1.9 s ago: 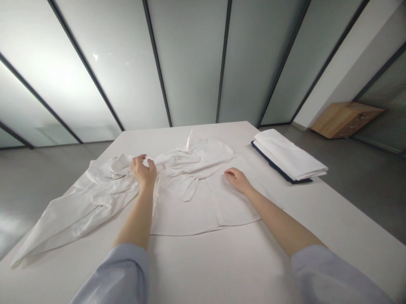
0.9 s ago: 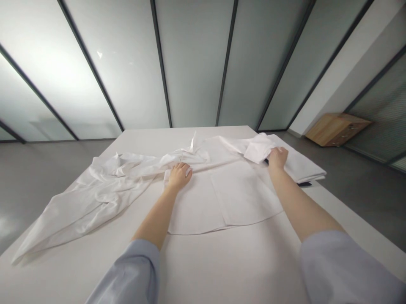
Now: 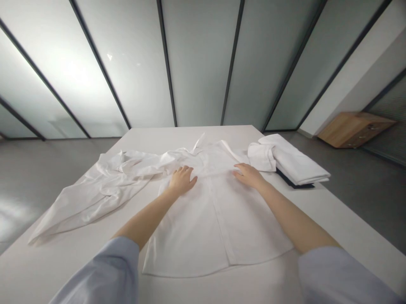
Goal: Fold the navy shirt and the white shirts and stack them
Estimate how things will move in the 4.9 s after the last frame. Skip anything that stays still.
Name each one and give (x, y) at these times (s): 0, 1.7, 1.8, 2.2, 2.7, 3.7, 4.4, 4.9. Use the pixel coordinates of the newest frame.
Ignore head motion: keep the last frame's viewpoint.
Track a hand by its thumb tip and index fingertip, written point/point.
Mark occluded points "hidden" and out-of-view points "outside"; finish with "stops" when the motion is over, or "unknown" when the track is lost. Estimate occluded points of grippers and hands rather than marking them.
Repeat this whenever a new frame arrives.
white button-up shirt: (213, 198) (207, 205) (207, 205) (207, 206) (208, 201) stops
left hand: (196, 179)/(193, 171) (186, 147)/(184, 142) (188, 151)/(184, 144) (195, 170)/(190, 162) (195, 171)/(189, 163) (189, 172)/(183, 161) (185, 169)/(184, 166) (186, 171)/(185, 169)
right hand: (233, 174)/(233, 168) (220, 181)/(221, 174) (220, 181)/(221, 174) (218, 180)/(221, 171) (217, 169)/(219, 162) (225, 169)/(228, 164) (228, 172)/(228, 166) (229, 171)/(228, 166)

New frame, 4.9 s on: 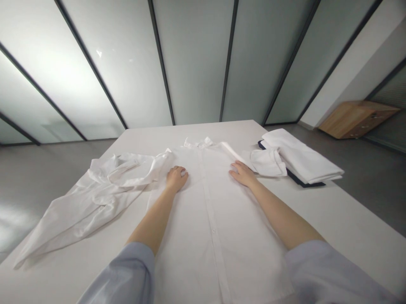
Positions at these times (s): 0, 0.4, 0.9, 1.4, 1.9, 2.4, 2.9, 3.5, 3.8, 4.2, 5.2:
left hand: (186, 173)/(185, 170) (186, 172)/(185, 170) (187, 172)/(186, 170) (187, 168)/(187, 167) (191, 167)/(192, 175) (187, 183)/(189, 179) (167, 201)/(172, 186) (179, 179)/(179, 171) (179, 180)/(179, 172) (179, 180)/(179, 172) (181, 177)/(179, 168)
right hand: (231, 171)/(230, 165) (256, 158)/(252, 158) (267, 165)/(268, 166) unknown

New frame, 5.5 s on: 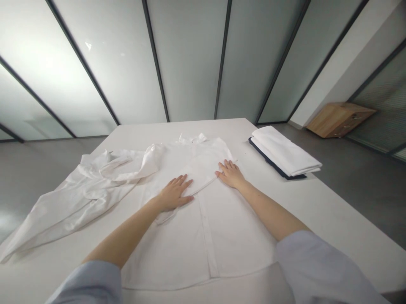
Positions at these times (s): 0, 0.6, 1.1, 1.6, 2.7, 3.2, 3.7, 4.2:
left hand: (191, 194)/(190, 178) (187, 186)/(187, 180) (185, 186)/(184, 177) (177, 180)/(179, 179) unknown

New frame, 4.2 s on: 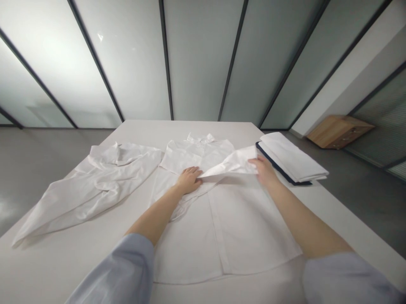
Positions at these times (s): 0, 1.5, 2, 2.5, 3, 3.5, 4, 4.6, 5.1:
white button-up shirt: (212, 194) (203, 197) (204, 198) (205, 200) (211, 215) (213, 226) (209, 225) stops
left hand: (200, 181)/(202, 172) (165, 168)/(171, 163) (173, 157)/(169, 153) (185, 164)/(181, 157) (190, 177)/(183, 167) (193, 177)/(187, 167) (191, 156)/(189, 154) (189, 153)/(190, 157) (197, 160)/(192, 152)
right hand: (245, 162)/(243, 163) (239, 185)/(235, 180) (238, 188)/(233, 181) (239, 186)/(235, 182) (232, 171)/(230, 167) (225, 171)/(225, 166) (216, 156)/(216, 158) (221, 152)/(220, 156) (212, 158)/(211, 151)

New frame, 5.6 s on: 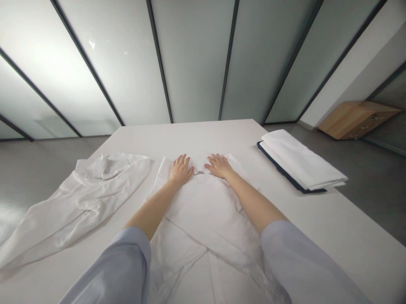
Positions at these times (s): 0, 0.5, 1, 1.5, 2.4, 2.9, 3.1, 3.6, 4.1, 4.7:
white button-up shirt: (207, 236) (208, 229) (205, 197) (205, 177) (202, 171) stops
left hand: (193, 168)/(189, 159) (205, 188)/(198, 174) (198, 170)/(193, 165) (192, 176)/(185, 166) (182, 186)/(181, 176) (175, 182)/(178, 179) (176, 184)/(180, 181) (179, 189)/(183, 185) (194, 194)/(190, 194) (203, 218)/(204, 193)
right hand: (205, 165)/(207, 158) (210, 163)/(211, 155) (208, 181)/(212, 170) (206, 168)/(209, 157) (223, 181)/(221, 173) (229, 176)/(227, 177) (229, 176)/(227, 178) (225, 176)/(226, 178) (219, 184)/(223, 187) (214, 191)/(217, 192)

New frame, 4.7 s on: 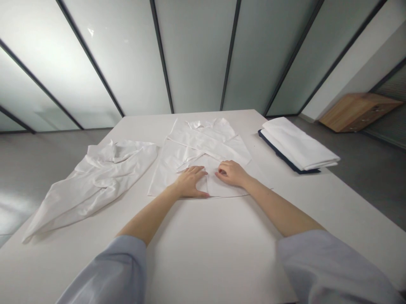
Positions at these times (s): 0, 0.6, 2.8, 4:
white button-up shirt: (204, 156) (204, 154) (206, 164) (201, 167)
left hand: (207, 197)/(208, 175) (204, 179)/(203, 181) (152, 141)/(151, 143) (196, 154)/(186, 146)
right hand: (216, 174)/(219, 175) (211, 187)/(213, 181) (264, 129)/(259, 133) (210, 151)/(215, 145)

